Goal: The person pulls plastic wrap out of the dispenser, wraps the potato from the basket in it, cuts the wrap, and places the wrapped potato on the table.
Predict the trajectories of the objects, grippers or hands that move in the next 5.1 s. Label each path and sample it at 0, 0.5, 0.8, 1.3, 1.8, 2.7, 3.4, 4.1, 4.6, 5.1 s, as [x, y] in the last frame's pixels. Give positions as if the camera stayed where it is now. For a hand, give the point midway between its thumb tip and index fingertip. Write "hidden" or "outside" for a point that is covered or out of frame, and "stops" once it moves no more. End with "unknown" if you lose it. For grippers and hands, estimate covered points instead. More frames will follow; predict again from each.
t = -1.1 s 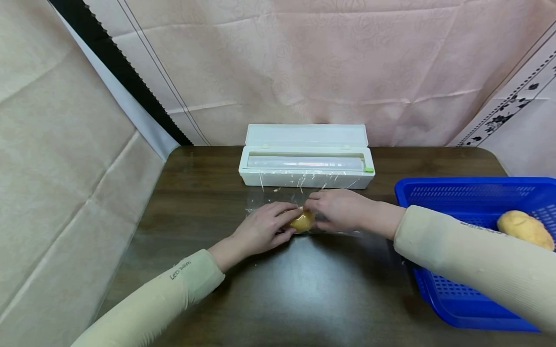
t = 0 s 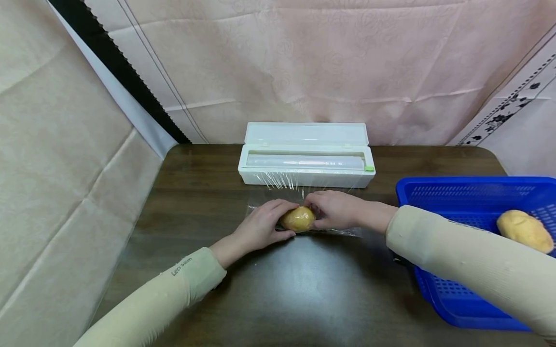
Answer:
yellow potato: [298, 219] [298, 218] [298, 217] [300, 216] [300, 211] [300, 205] [299, 198] stops
left hand: [294, 220] [295, 218] [295, 218] [296, 219] [297, 212] [296, 207] [296, 198] stops
right hand: [307, 218] [305, 219] [305, 219] [305, 218] [307, 212] [304, 204] [306, 201] stops

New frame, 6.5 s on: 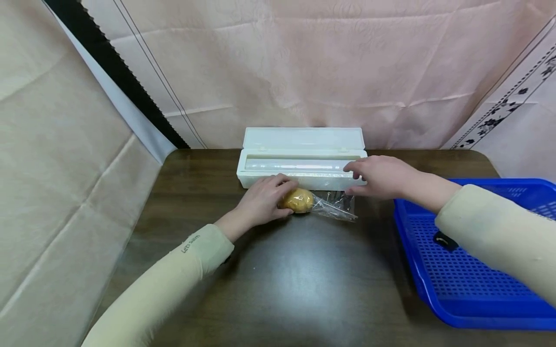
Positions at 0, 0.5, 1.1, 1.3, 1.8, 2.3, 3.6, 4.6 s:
clear plastic wrap sheet: [313, 201] [325, 199] stops
green cutter slider: [366, 172] [366, 172] [366, 172] [366, 172] [366, 172] [366, 172] [363, 172] [354, 172]
left hand: [294, 197] [306, 187] [331, 177] [340, 175] [352, 173] [360, 171] [358, 171] [349, 170]
right hand: [344, 183] [363, 170] [362, 175] stops

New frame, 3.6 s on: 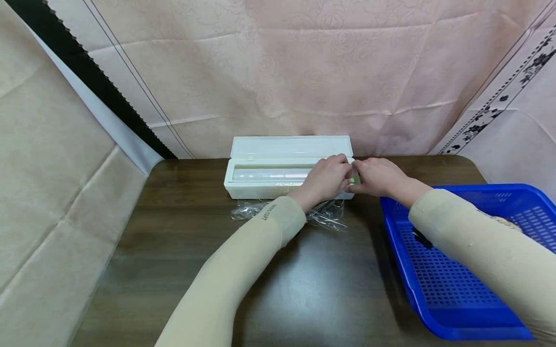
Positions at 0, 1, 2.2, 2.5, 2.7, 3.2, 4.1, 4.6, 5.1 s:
clear plastic wrap sheet: [313, 214] [313, 214] [313, 214] [313, 214] [313, 214] [313, 214] [313, 214] [313, 214] [281, 211]
green cutter slider: [352, 180] [343, 180] [271, 181] [259, 181] [257, 180] [240, 180] [230, 182] hidden hidden
left hand: [346, 179] [337, 179] [266, 180] [255, 181] [253, 181] [235, 182] [224, 182] [251, 188] [247, 187]

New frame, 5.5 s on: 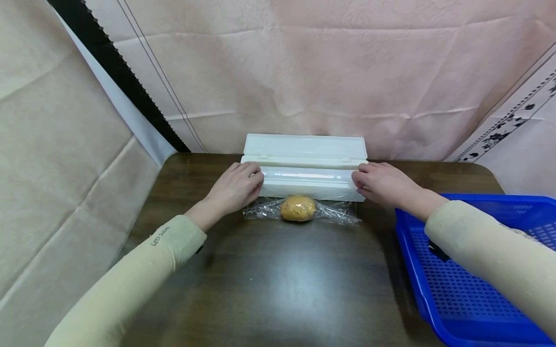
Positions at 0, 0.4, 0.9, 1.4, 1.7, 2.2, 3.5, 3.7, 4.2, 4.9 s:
yellow potato: [298, 208] [298, 208] [298, 214] [298, 217] [298, 218] [298, 213] [299, 211] [297, 210] [296, 212] [287, 209]
clear plastic wrap sheet: [303, 206] [303, 207] [304, 212] [304, 216] [305, 218] [304, 213] [303, 211] [302, 211] [301, 213] [293, 209]
left hand: [256, 185] [254, 190] [254, 203] [254, 219] [256, 224] [258, 223] [297, 209] [296, 209] [293, 211] [284, 209]
right hand: [359, 188] [359, 192] [361, 201] [360, 215] [358, 220] [359, 220] [312, 217] [311, 218] [310, 221] [297, 203]

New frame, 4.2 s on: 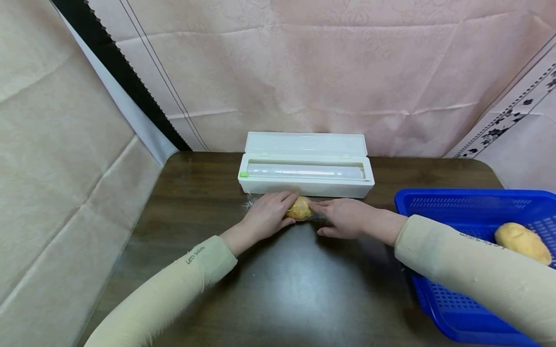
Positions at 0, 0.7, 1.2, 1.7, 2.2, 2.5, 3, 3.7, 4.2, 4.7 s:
yellow potato: [298, 208] [289, 204] [286, 204] [285, 204] [290, 204] [291, 202] [299, 205] [304, 207] [308, 206] [310, 205]
clear plastic wrap sheet: [302, 209] [295, 205] [290, 206] [288, 205] [291, 204] [293, 203] [303, 209] [306, 211] stops
left hand: [295, 207] [285, 206] [281, 206] [282, 206] [285, 205] [288, 203] [296, 206] [300, 207] [303, 208] [306, 207]
right hand: [311, 217] [298, 200] [289, 198] [298, 202] [301, 201] [313, 197] [320, 196] [325, 196] stops

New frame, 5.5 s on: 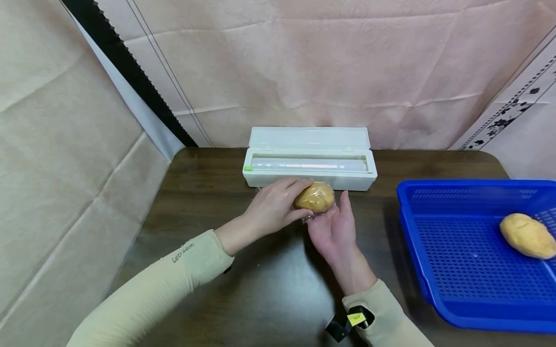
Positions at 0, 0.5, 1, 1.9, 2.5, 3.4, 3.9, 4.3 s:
left hand: [311, 199] [305, 198] [304, 204] [305, 197] [304, 188] [297, 179] [293, 176] [292, 178]
right hand: [329, 188] [332, 189] [315, 198] [320, 195] [322, 191] [323, 188] [320, 188] [319, 190]

